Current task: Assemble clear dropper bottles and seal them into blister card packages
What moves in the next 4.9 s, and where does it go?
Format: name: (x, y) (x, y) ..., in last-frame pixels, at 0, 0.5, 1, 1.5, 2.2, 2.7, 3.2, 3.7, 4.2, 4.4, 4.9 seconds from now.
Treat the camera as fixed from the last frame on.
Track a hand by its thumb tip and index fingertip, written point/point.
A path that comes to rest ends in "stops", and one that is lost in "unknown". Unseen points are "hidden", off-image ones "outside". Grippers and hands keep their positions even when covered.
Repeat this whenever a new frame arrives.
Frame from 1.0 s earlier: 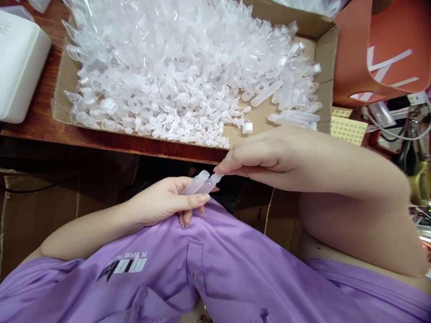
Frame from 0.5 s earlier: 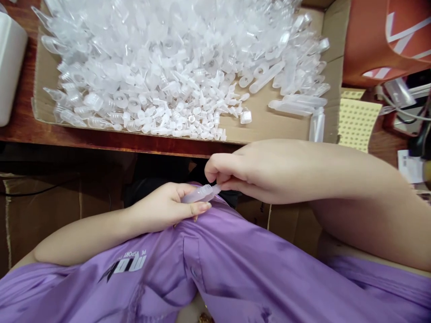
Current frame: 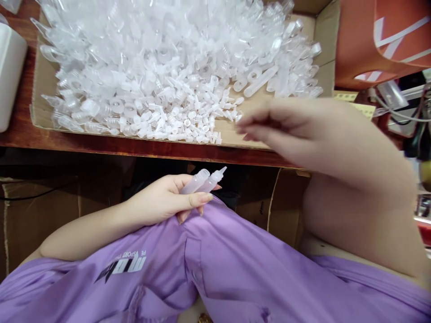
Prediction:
pair of clear dropper bottles: (201, 184) (197, 180) (193, 177) (196, 178) (197, 185) (186, 174) (176, 171) (185, 174) (196, 181) (199, 187) (202, 194)
white dropper nozzle tip: (220, 173) (215, 169) (211, 166) (215, 169) (207, 163) (202, 159) (191, 156) (202, 162) hidden hidden hidden
white dropper nozzle tip: hidden hidden (218, 138) (207, 156) (204, 174) (189, 159) (179, 156) (191, 161) (209, 172) (214, 178) (219, 186)
clear pointed bottle cap: hidden hidden hidden hidden hidden hidden (184, 90) (223, 104) (223, 173) (225, 181) (229, 193)
left hand: (216, 195)/(212, 199) (213, 189)/(205, 200) (210, 186)/(199, 202) (211, 190)/(201, 200) (211, 195)/(193, 206) (200, 181)/(201, 185) (188, 176)/(190, 181) (198, 179)/(198, 182) (211, 192)/(210, 189) (215, 199)/(215, 196) (217, 211)/(218, 208)
right hand: (243, 132)/(229, 134) (218, 144)/(220, 139) (224, 142)/(223, 143) (217, 150)/(215, 156) (207, 171)/(205, 176) (191, 102)/(177, 98) (184, 101)/(182, 96) (208, 114)/(215, 89) (222, 179)/(220, 170) (219, 187)/(226, 185) (225, 209)/(219, 193)

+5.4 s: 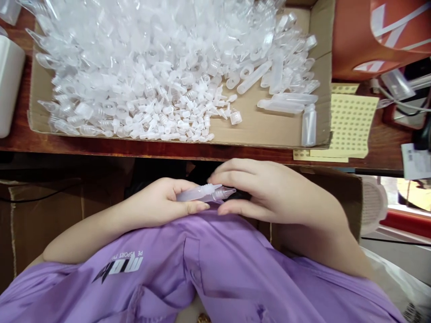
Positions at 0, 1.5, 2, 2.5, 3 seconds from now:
clear pointed bottle cap: (236, 118) (208, 177) (204, 188) stops
left hand: (214, 208)/(216, 201) (208, 202)/(206, 200) (208, 210)/(199, 211) stops
right hand: (218, 203)/(216, 193) (206, 185)/(202, 179) (202, 187)/(208, 182) (199, 194)/(207, 184) (202, 197)/(199, 186)

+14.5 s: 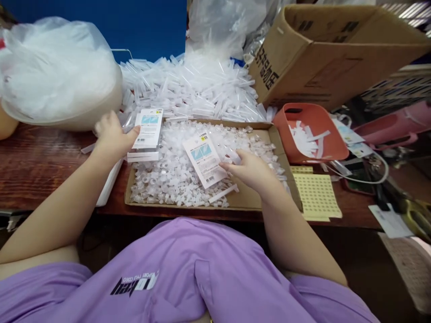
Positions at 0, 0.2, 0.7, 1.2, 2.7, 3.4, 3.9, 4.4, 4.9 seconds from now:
pair of clear dropper bottles: (234, 157) (229, 154) (293, 170) (264, 176) (222, 207) (227, 200) hidden hidden hidden
printed card in clear sleeve: (205, 159) (204, 158) (251, 153) (224, 159) (208, 163) (215, 168) (208, 173) (209, 170) (212, 171)
white adhesive liner strip: (223, 193) (222, 192) (257, 218) (226, 214) (208, 212) (218, 217) (215, 221) (220, 216) (222, 217)
left hand: (148, 132)/(134, 116) (179, 164)/(176, 158) (218, 180)/(212, 165) (227, 190)/(227, 177) (213, 178)/(219, 176) (213, 180)/(226, 179) (218, 182)/(221, 176) (226, 182)/(228, 175) (229, 192)/(232, 180)
right hand: (222, 165)/(228, 161) (221, 164)/(224, 161) (269, 177)/(268, 185) (248, 173)/(246, 180) (221, 199)/(198, 197) (220, 211)/(226, 167) (217, 202)/(216, 178) (226, 196)/(221, 175) (225, 200)/(230, 180)

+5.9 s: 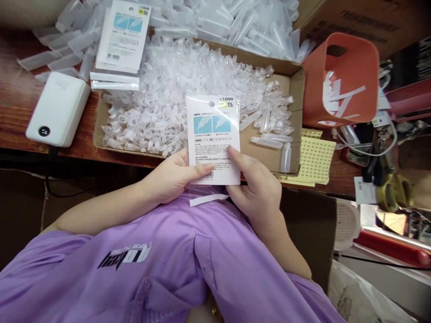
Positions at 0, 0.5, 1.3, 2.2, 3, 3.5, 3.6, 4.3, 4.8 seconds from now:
printed card in clear sleeve: (213, 140) (211, 162) (219, 158) (228, 158) (217, 154) (219, 158) (218, 157) (214, 159) (215, 163)
white adhesive liner strip: (209, 198) (203, 219) (198, 206) (262, 219) (336, 86) hidden hidden hidden hidden
left hand: (221, 167)/(224, 148) (209, 182)/(216, 174) (212, 187)/(220, 182) (211, 183)/(218, 174) (210, 181)/(214, 175) (208, 181)/(216, 177) (208, 182)/(218, 179) (206, 181)/(206, 179) (209, 192)/(213, 187)
right hand: (229, 171)/(229, 144) (211, 199)/(223, 172) (204, 209)/(201, 206) (271, 214)/(267, 218) (376, 47)/(343, 83) (252, 173)/(250, 173) (219, 214)/(215, 206) (206, 210)/(202, 209) (206, 202)/(206, 201)

